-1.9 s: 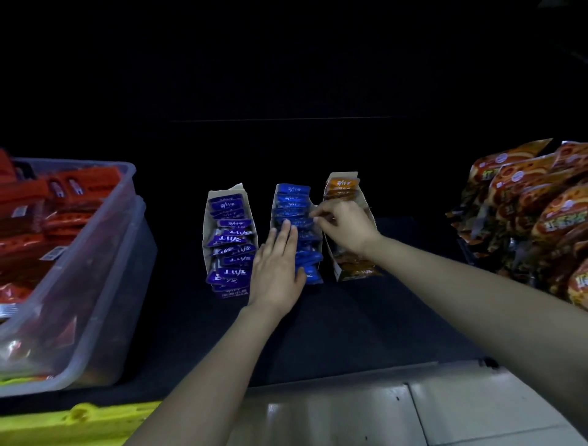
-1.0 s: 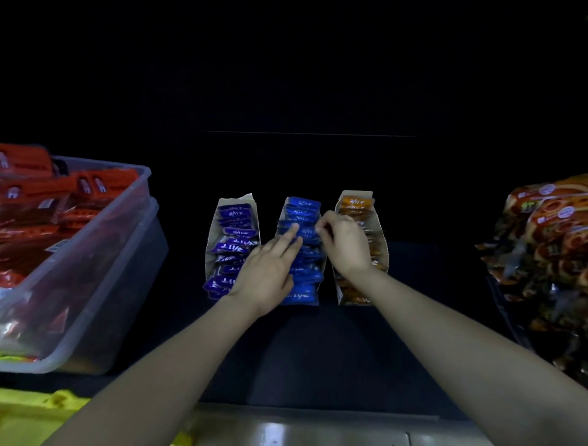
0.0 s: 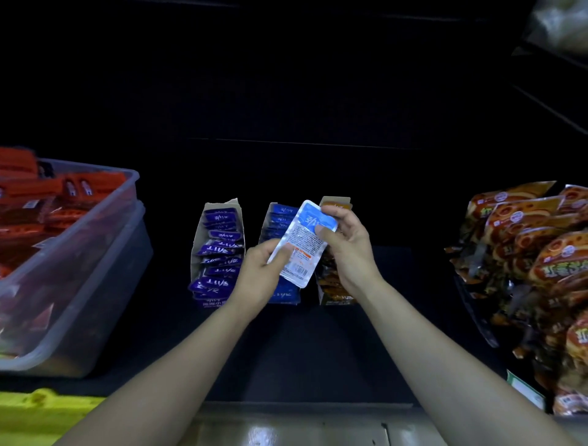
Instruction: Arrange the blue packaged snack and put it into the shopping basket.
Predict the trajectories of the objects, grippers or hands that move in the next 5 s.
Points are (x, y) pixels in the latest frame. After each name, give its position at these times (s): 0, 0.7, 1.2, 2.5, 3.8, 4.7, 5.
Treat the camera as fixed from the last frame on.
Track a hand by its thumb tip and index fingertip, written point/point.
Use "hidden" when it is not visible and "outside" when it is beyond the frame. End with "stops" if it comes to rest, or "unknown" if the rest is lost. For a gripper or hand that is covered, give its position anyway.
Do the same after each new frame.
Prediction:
blue and white snack packet: (302, 244) (307, 230) (294, 216) (280, 245) hidden hidden hidden
blue and white snack packet: hidden hidden hidden (280, 235) (305, 223) (287, 238) (301, 241)
left hand: (290, 243)/(304, 245) (293, 263)/(292, 231) (282, 275)/(278, 243) (279, 277)/(278, 248) (300, 263)/(286, 225) (280, 240)/(286, 229) (293, 263)/(296, 237)
right hand: (317, 227)/(320, 213) (316, 220)/(320, 217) (308, 214)/(309, 205) (296, 240)/(292, 230) (330, 212)/(326, 216) (311, 220)/(314, 219) (315, 226)/(318, 223)

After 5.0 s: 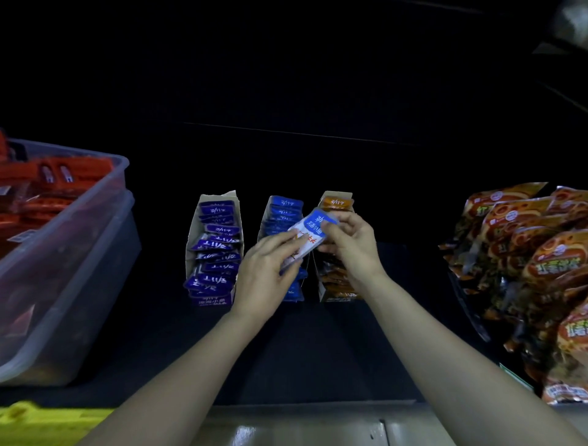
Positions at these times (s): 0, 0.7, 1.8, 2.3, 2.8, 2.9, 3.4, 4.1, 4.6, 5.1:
blue and white snack packet: (307, 237) (292, 222) (283, 237) hidden hidden hidden hidden hidden hidden hidden
blue and white snack packet: hidden hidden hidden (282, 231) (283, 230) (288, 228) (320, 220) (302, 226) (314, 239) (320, 206)
left hand: (299, 260)/(302, 233) (281, 273)/(275, 239) (286, 270)/(274, 232) (285, 271)/(273, 235) (286, 270)/(274, 233) (286, 269)/(273, 232) (289, 263)/(271, 224) (281, 238)/(289, 230) (302, 255)/(306, 244) (286, 260)/(275, 228)
right hand: (322, 221)/(324, 219) (318, 217)/(316, 214) (296, 233)/(291, 226) (296, 225)/(296, 226) (299, 228)/(300, 230) (307, 223)/(308, 225) (347, 210)/(348, 216) (319, 223)/(325, 212) (322, 213)/(325, 219) (337, 207)/(337, 202)

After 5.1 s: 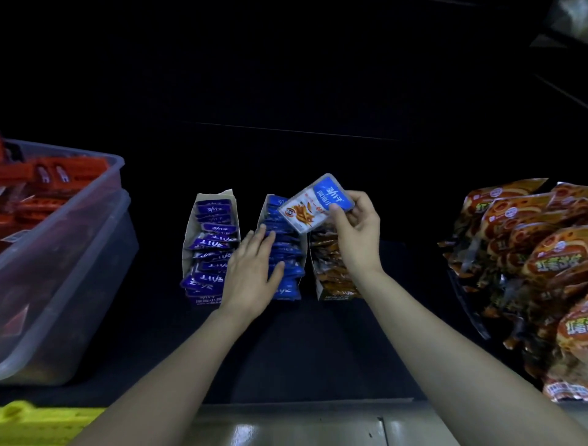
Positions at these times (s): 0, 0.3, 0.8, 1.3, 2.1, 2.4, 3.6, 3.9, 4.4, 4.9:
blue and white snack packet: (315, 204) (292, 214) (278, 231) (276, 233) hidden hidden hidden hidden hidden hidden
blue and white snack packet: hidden hidden hidden (278, 224) (283, 219) (295, 212) (296, 231) (297, 234) (315, 242) (299, 204)
left hand: (282, 258)/(271, 227) (281, 261)/(270, 229) (280, 263)/(266, 231) (280, 258)/(268, 228) (280, 260)/(263, 227) (284, 258)/(266, 224) (273, 237)/(275, 224) (280, 240)/(280, 233) (310, 258)/(299, 239) (283, 257)/(271, 226)
right hand: (333, 205)/(333, 200) (310, 212)/(309, 205) (287, 229)/(284, 226) (289, 229)/(285, 226) (306, 218)/(303, 218) (327, 206)/(322, 208) (313, 228)/(316, 213) (314, 225)/(317, 213) (325, 225)/(327, 218) (316, 203)/(316, 197)

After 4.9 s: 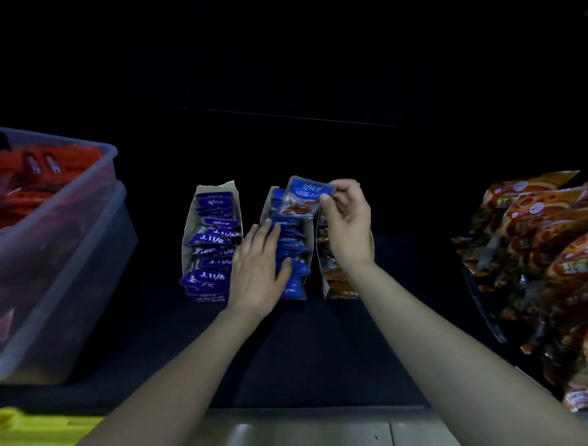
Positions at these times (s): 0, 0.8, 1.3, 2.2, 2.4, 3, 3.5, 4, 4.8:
blue and white snack packet: (305, 199) (282, 225) (282, 224) (282, 224) (282, 224) hidden hidden hidden hidden
blue and white snack packet: hidden hidden (284, 213) (286, 215) (287, 210) (299, 208) (313, 214) (308, 227) (319, 228)
left hand: (287, 255)/(275, 221) (285, 257)/(273, 216) (290, 256)/(273, 220) (290, 259)/(282, 227) (291, 258)/(281, 225) (294, 255)/(283, 220) (297, 238)/(297, 215) (299, 228)/(300, 219) (316, 255)/(317, 230)
right hand: (324, 198)/(324, 191) (291, 218)/(290, 221) (300, 211)/(298, 206) (306, 215)/(303, 214) (312, 206)/(308, 208) (329, 200)/(325, 203) (340, 204)/(331, 207) (330, 219)/(335, 202) (331, 218)/(334, 211)

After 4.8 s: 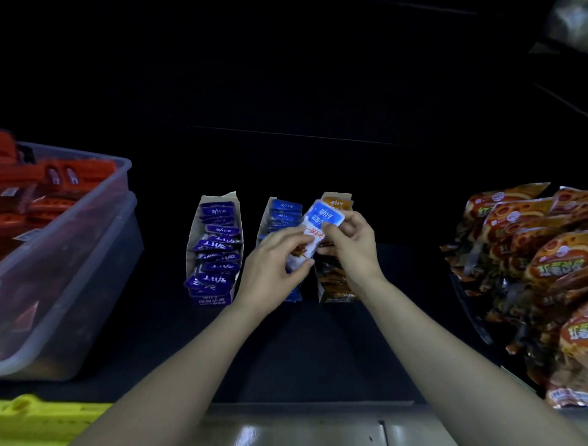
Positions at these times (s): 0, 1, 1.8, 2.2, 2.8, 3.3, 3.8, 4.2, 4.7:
blue and white snack packet: (313, 233) (287, 215) (282, 223) hidden hidden hidden hidden hidden hidden
blue and white snack packet: hidden hidden hidden (284, 218) (287, 217) (307, 211) (305, 214) (299, 224) (300, 225)
left hand: (311, 257)/(311, 235) (287, 260)/(277, 229) (288, 257)/(277, 221) (288, 259)/(274, 224) (289, 258)/(275, 223) (302, 254)/(291, 216) (289, 231)/(291, 218) (284, 229)/(288, 217) (288, 230)/(290, 222)
right hand: (324, 224)/(327, 217) (303, 212)/(299, 210) (289, 220)/(286, 217) (296, 220)/(295, 215) (308, 220)/(304, 218) (328, 209)/(324, 211) (324, 200)/(319, 203) (313, 223)/(319, 202) (314, 222)/(316, 211)

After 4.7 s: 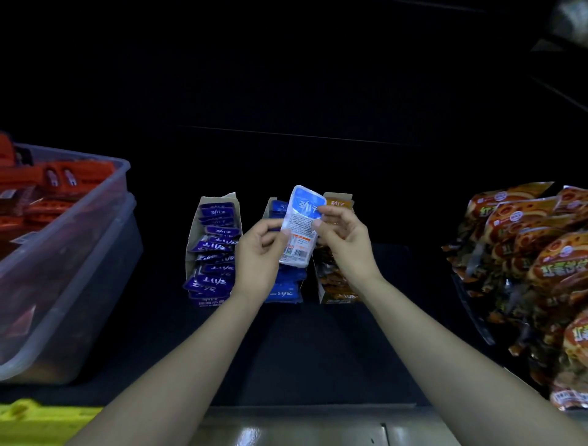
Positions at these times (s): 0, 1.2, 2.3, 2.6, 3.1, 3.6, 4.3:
blue and white snack packet: (300, 226) (286, 216) (283, 226) hidden hidden hidden hidden
left hand: (288, 231)/(289, 223) (288, 255)/(278, 228) (286, 256)/(275, 225) (287, 257)/(278, 222) (287, 259)/(282, 220) (277, 242)/(284, 230) (280, 242)/(286, 235)
right hand: (314, 223)/(316, 212) (301, 213)/(295, 212) (295, 218)/(294, 217) (300, 218)/(298, 218) (307, 214)/(305, 214) (307, 213)/(306, 215) (316, 212)/(315, 213)

